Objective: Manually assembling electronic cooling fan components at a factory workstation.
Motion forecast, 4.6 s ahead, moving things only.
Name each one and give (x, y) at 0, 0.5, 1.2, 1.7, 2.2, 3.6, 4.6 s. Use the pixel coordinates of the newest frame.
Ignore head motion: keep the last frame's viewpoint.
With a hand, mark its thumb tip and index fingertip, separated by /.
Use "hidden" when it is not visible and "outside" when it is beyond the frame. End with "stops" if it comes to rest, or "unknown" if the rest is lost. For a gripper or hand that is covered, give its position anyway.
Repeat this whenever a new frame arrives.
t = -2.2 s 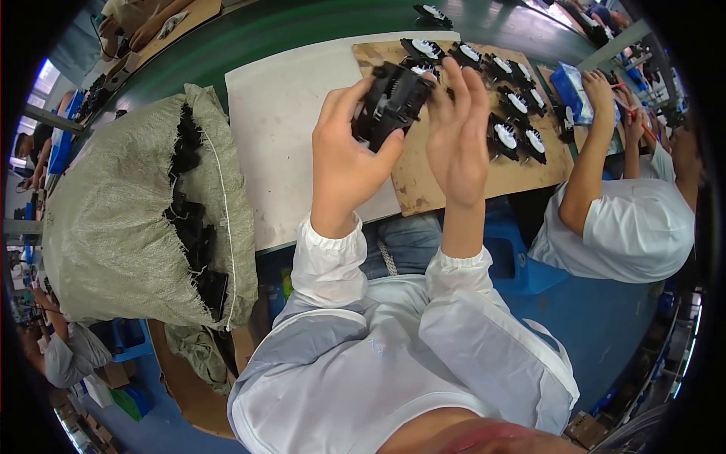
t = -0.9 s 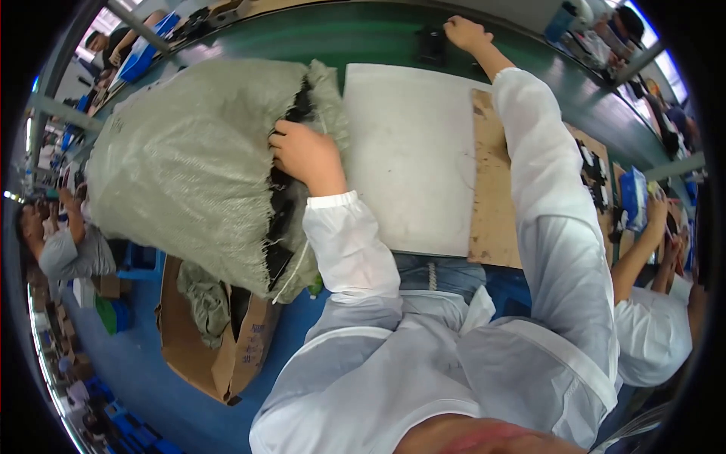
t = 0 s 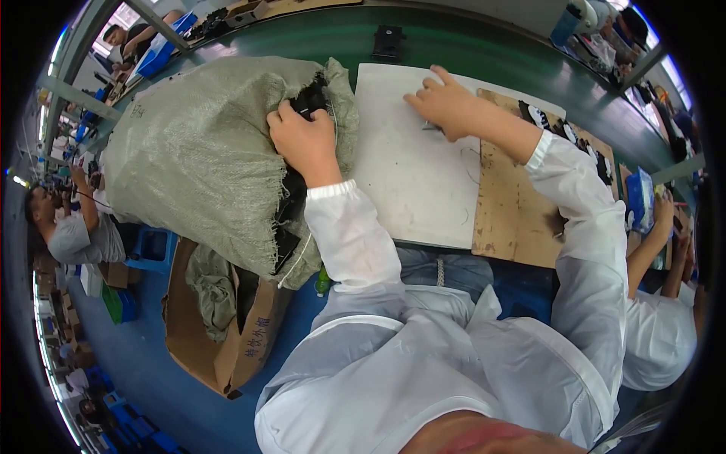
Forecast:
black base with white gears: (437, 123) (456, 161) (456, 161) (444, 146) (442, 168) (448, 161) (462, 42)
black plastic cover: (309, 102) (447, 124) (527, 176) (526, 168) (491, 188) (463, 192) (466, 38)
left hand: (306, 118)/(287, 107) (411, 130)/(399, 113) (415, 142)/(417, 128) (437, 149)/(433, 144) (415, 128)/(428, 138) (431, 136)/(435, 143) (452, 158)/(450, 145)
right hand: (455, 126)/(415, 96) (447, 143)/(450, 90) (525, 146)/(503, 131) (527, 172)/(513, 134) (468, 188)/(483, 133) (459, 201)/(472, 147) (470, 59)/(469, 27)

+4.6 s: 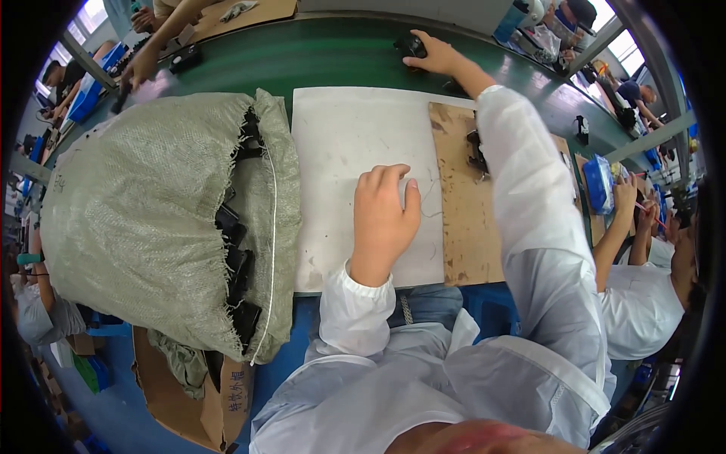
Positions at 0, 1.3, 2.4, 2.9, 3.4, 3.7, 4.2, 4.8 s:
black base with white gears: (407, 48) hidden (274, 127) stops
black plastic cover: (414, 44) hidden (273, 144) stops
black base with white gears: (451, 86) (380, 151) (360, 167) (338, 145) (332, 144) (331, 149) (361, 144) (366, 140)
black plastic cover: hidden hidden hidden (408, 168) (377, 155) (389, 137) (406, 159) (406, 159)
left hand: (410, 188)/(407, 172) (393, 196)/(368, 165) (390, 261)/(357, 200) (360, 181)/(350, 161) (354, 176)/(346, 162) (348, 175)/(344, 159) (385, 177)/(373, 157) (394, 179)/(365, 156)
right hand: (415, 65)/(412, 31) (356, 147)/(354, 135) (358, 154)/(349, 147) (427, 176)/(421, 146) (384, 168)/(385, 140) (398, 142)/(381, 128) (420, 167)/(399, 140) (419, 172)/(396, 147)

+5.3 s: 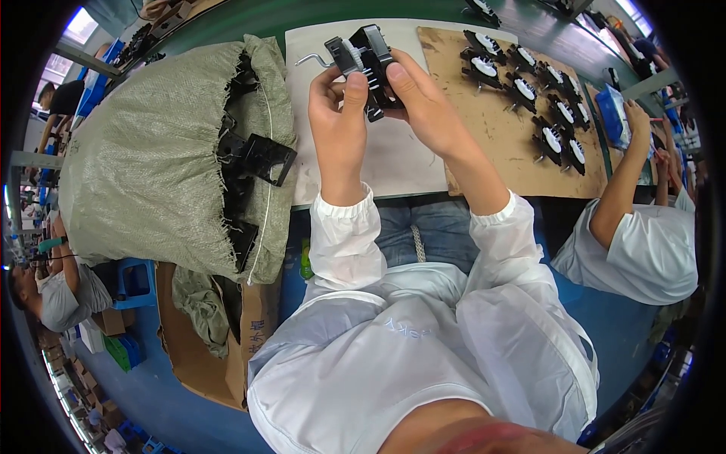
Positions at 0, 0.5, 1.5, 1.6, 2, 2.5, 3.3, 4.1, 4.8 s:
black base with white gears: (351, 68) (364, 69) (385, 63) (381, 67) (378, 64) (386, 70) (303, 104) (360, 83) (411, 83)
black plastic cover: (379, 65) (387, 59) (408, 64) (409, 66) (409, 65) (410, 64) (312, 76) (370, 71) (445, 89)
black base with white gears: (481, 11) (481, 11) (481, 11) (481, 11) (481, 11) (481, 11) (481, 11) (413, 54) (402, 52)
left hand: (357, 71)/(348, 68) (386, 79)/(358, 76) (401, 85)/(373, 72) (389, 82)/(373, 68) (381, 79)/(366, 67) (389, 84)/(376, 77) (339, 108)/(317, 61) (402, 104)/(373, 69) (428, 102)/(419, 70)
right hand: (392, 67)/(372, 56) (402, 69)/(383, 55) (421, 68)/(394, 55) (421, 67)/(395, 52) (423, 66)/(398, 45) (424, 73)/(403, 51) outside (430, 66)/(419, 34) (473, 71)/(423, 59)

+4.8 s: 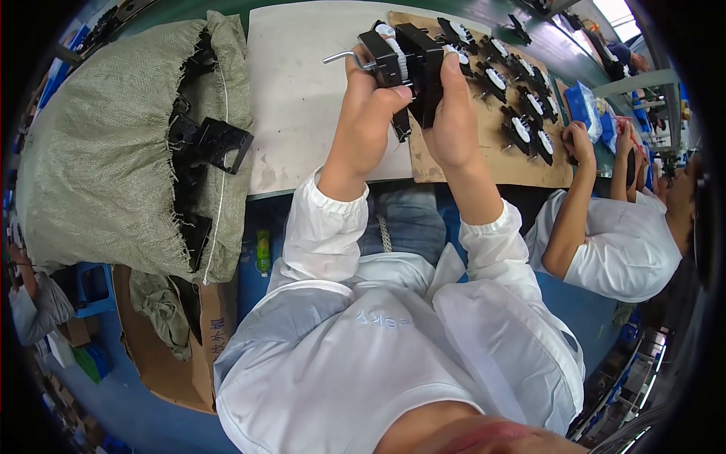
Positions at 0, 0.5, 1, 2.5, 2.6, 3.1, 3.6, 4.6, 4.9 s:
black base with white gears: (386, 62) (385, 62) (392, 64) outside outside outside outside hidden hidden
black plastic cover: (423, 70) (415, 67) (411, 66) outside outside outside outside hidden hidden
black base with white gears: (518, 28) (518, 28) (518, 28) outside outside (322, 31) (338, 84) (346, 52) (350, 53)
black plastic cover: (225, 145) (225, 145) (225, 145) (225, 145) (225, 145) (225, 145) (212, 147) (396, 47) (389, 51)
left hand: (405, 82)/(395, 50) (406, 85)/(397, 55) (406, 92)/(400, 65) (369, 81)/(359, 61) (370, 81)/(361, 60) (382, 69)/(318, 31) (400, 184)/(332, 52) (363, 60)/(343, 56) (368, 61)/(342, 55)
right hand: (455, 55)/(400, 39) (443, 46)/(388, 50) (433, 48)/(404, 36) (431, 10)/outside (431, 7)/outside (320, 9)/(284, 2) (234, 161)/(228, 94) (419, 42)/(412, 6) (405, 44)/(401, 6)

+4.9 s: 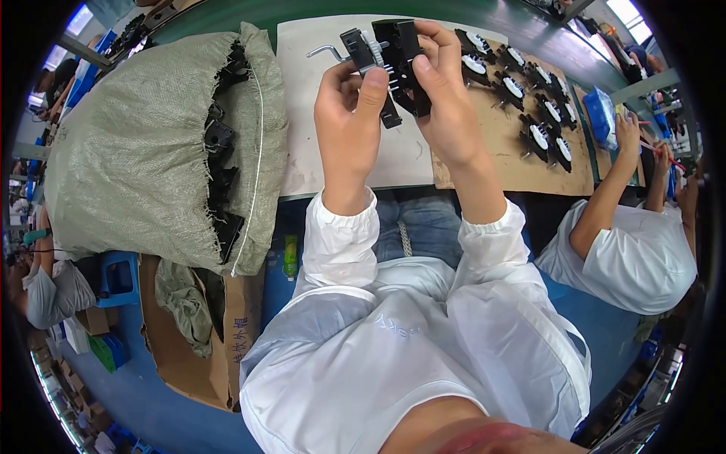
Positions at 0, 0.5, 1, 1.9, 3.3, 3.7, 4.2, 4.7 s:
black base with white gears: (368, 66) (373, 61) (378, 66) (359, 49) (378, 5) outside stops
black plastic cover: (403, 64) (400, 60) (405, 65) (384, 57) (385, 1) outside stops
black plastic cover: hidden hidden hidden hidden (229, 91) (229, 91) (248, 62) (344, 52)
left hand: (385, 73)/(364, 68) (393, 75)/(365, 66) (415, 96)/(394, 86) (392, 96)/(366, 67) (379, 101)/(360, 79) (397, 99)/(389, 86) (393, 101)/(384, 90) (355, 73)/(355, 57)
right hand: (418, 55)/(413, 20) (413, 52)/(404, 20) (424, 64)/(406, 33) (389, 13)/(360, 26) outside (257, 39)/(254, 32) (255, 43)/(276, 36) (378, 67)/(377, 63)

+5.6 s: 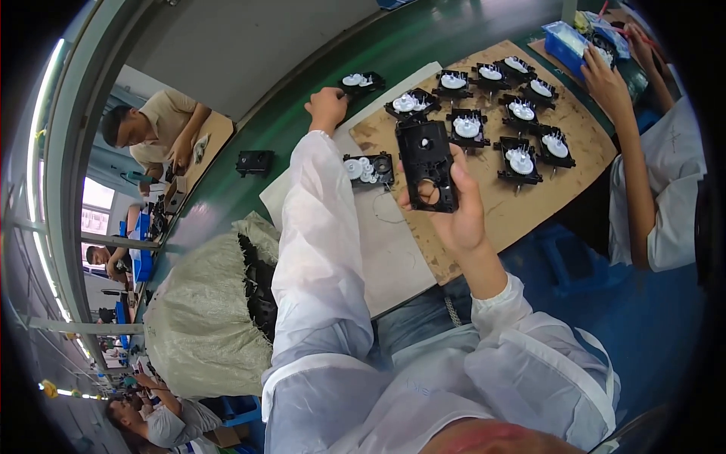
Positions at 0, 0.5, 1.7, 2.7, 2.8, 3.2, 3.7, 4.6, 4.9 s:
black base with white gears: (369, 170) (369, 170) (369, 170) (369, 170) (369, 170) (369, 170) (369, 170) (370, 157) (370, 186)
black plastic cover: (427, 166) (406, 178) (362, 239) (347, 229) (349, 223) (345, 79) (325, 102) (265, 189) (265, 189)
black base with white gears: (361, 83) (302, 147) (344, 254) (346, 235) (350, 229) (347, 84) (328, 106) (268, 190) (268, 190)
black plastic cover: hidden hidden (264, 281) (264, 281) (264, 281) (264, 281) (264, 275) (422, 153) (405, 154)
left hand: (346, 101)/(342, 99) (264, 139)/(273, 135) (312, 228)/(329, 224) (382, 230)/(360, 211) (386, 232)/(364, 215) (284, 273)/(254, 271) (300, 279)/(288, 274) (351, 173)/(346, 172) (340, 196)/(339, 193)
right hand: (453, 165)/(430, 143) (424, 172)/(403, 148) (376, 220)/(354, 197) (370, 186)/(352, 172) (358, 175)/(348, 168) (318, 46)/(335, 54) (290, 131)/(307, 131) (420, 159)/(412, 154) (404, 162)/(394, 155)

